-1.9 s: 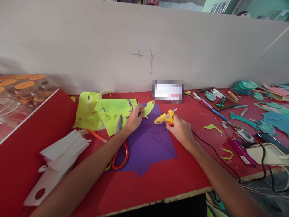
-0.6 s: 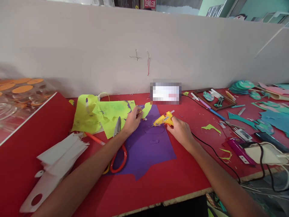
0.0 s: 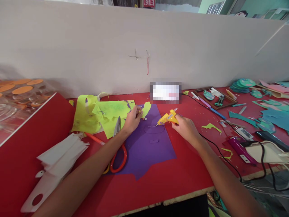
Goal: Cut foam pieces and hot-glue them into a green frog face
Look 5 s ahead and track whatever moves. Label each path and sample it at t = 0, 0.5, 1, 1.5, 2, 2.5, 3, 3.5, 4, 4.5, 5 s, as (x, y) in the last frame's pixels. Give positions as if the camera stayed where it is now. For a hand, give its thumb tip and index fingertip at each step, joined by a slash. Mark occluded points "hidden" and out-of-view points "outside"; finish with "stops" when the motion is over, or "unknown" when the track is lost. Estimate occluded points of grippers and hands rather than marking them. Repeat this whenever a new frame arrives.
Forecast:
yellow hot glue gun: (169, 118) (172, 117) (174, 116) (169, 118) (162, 120) (164, 120) (165, 119) (169, 118) (171, 118) (174, 117) (171, 118)
right hand: (175, 122)/(175, 121) (177, 122)/(177, 121) (177, 121)/(178, 118) (165, 124)/(172, 115) (166, 125)/(167, 121) (170, 125)/(169, 125) (172, 125)/(170, 124) (176, 123)/(174, 123) (178, 123)/(176, 121) (180, 122)/(179, 120) (168, 123)/(175, 119)

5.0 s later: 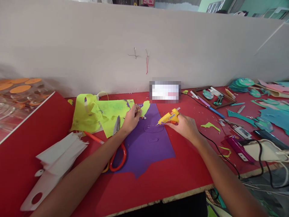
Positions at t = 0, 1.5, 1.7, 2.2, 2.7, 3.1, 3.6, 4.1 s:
yellow hot glue gun: (170, 117) (164, 119) (162, 120) (165, 119) (169, 118) (171, 118) stops
right hand: (167, 122)/(174, 118) (162, 124)/(167, 117) (164, 124)/(165, 117) (171, 123)/(170, 123) (175, 122)/(173, 120) (176, 122)/(175, 119) (177, 121)/(177, 120) (174, 121)/(176, 118)

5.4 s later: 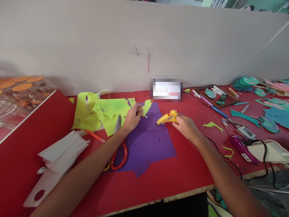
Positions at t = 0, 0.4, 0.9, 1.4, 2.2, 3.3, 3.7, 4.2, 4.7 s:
yellow hot glue gun: (169, 118) (167, 119) (168, 117) (176, 115) (185, 115) stops
small lime green foam frog face cutout: (147, 106) (147, 106) (147, 106) (149, 109) (157, 122) (154, 127) (154, 128) (156, 127) (158, 121)
left hand: (142, 110)/(142, 110) (142, 110)/(142, 110) (142, 110)/(142, 110) (144, 110)/(143, 111) (152, 118)/(151, 121) (151, 123)/(146, 123) (152, 124)/(147, 124) (154, 126)/(149, 123) (156, 122)/(154, 118)
right hand: (174, 121)/(172, 119) (173, 123)/(169, 118) (174, 121)/(172, 118) (177, 113)/(181, 119) (166, 118)/(164, 113) (158, 134)/(152, 127) (157, 134)/(152, 128) (166, 123)/(160, 122) (158, 123)/(161, 125)

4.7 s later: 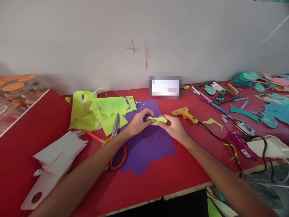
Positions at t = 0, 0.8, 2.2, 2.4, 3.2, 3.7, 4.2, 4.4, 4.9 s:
small lime green foam frog face cutout: (157, 119) (159, 120) (153, 126) stops
left hand: (155, 120)/(153, 116) (154, 119)/(152, 121) (150, 123)/(155, 116) (150, 123)/(155, 117) (146, 114)/(151, 114) (151, 116)/(150, 117) (153, 120)/(153, 121) stops
right hand: (157, 121)/(160, 123) (159, 120)/(163, 124) (154, 135)/(152, 132) (157, 130)/(153, 128) (160, 125)/(153, 126) (162, 118)/(163, 115) (161, 119)/(161, 116) stops

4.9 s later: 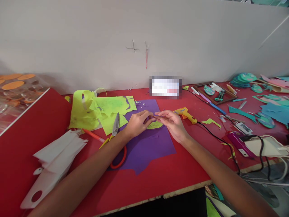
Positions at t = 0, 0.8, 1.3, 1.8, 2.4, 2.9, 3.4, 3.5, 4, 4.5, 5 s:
small lime green foam frog face cutout: (154, 125) (154, 125) (155, 124) (156, 120) (156, 121) (157, 119) (158, 117) (158, 117) (157, 120) stops
left hand: (153, 118)/(153, 118) (149, 115)/(145, 119) (153, 124)/(151, 121) (155, 120)/(154, 120) (154, 119)/(154, 120) (153, 117)/(152, 117) (153, 118)/(154, 112) (153, 119)/(154, 111) (153, 121)/(156, 111) (153, 121)/(155, 113) (153, 120)/(154, 115)
right hand: (161, 118)/(160, 116) (159, 122)/(152, 120) (161, 119)/(157, 116) (158, 121)/(159, 123) (160, 119)/(160, 121) stops

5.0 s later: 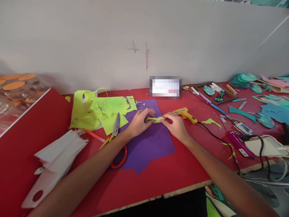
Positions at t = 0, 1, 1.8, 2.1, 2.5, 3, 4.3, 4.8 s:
yellow hot glue gun: (184, 113) (184, 113) (184, 113) (184, 113) (184, 113) (184, 113) (180, 106) (168, 112)
small lime green foam frog face cutout: (156, 120) (158, 115) (157, 117) (156, 118) (155, 120) (156, 124) (155, 126) (155, 126)
left hand: (153, 120)/(155, 115) (143, 105)/(141, 115) (153, 115)/(150, 115) (154, 116)/(151, 117) (156, 118)/(152, 120) (156, 120)/(154, 122) (152, 119)/(150, 119) (149, 126)/(151, 122)
right hand: (160, 118)/(161, 121) (164, 115)/(167, 119) (162, 117)/(164, 120) (161, 118)/(163, 120) (160, 119)/(162, 121) (160, 120)/(161, 122) (177, 112)/(185, 112) (166, 118)/(172, 117)

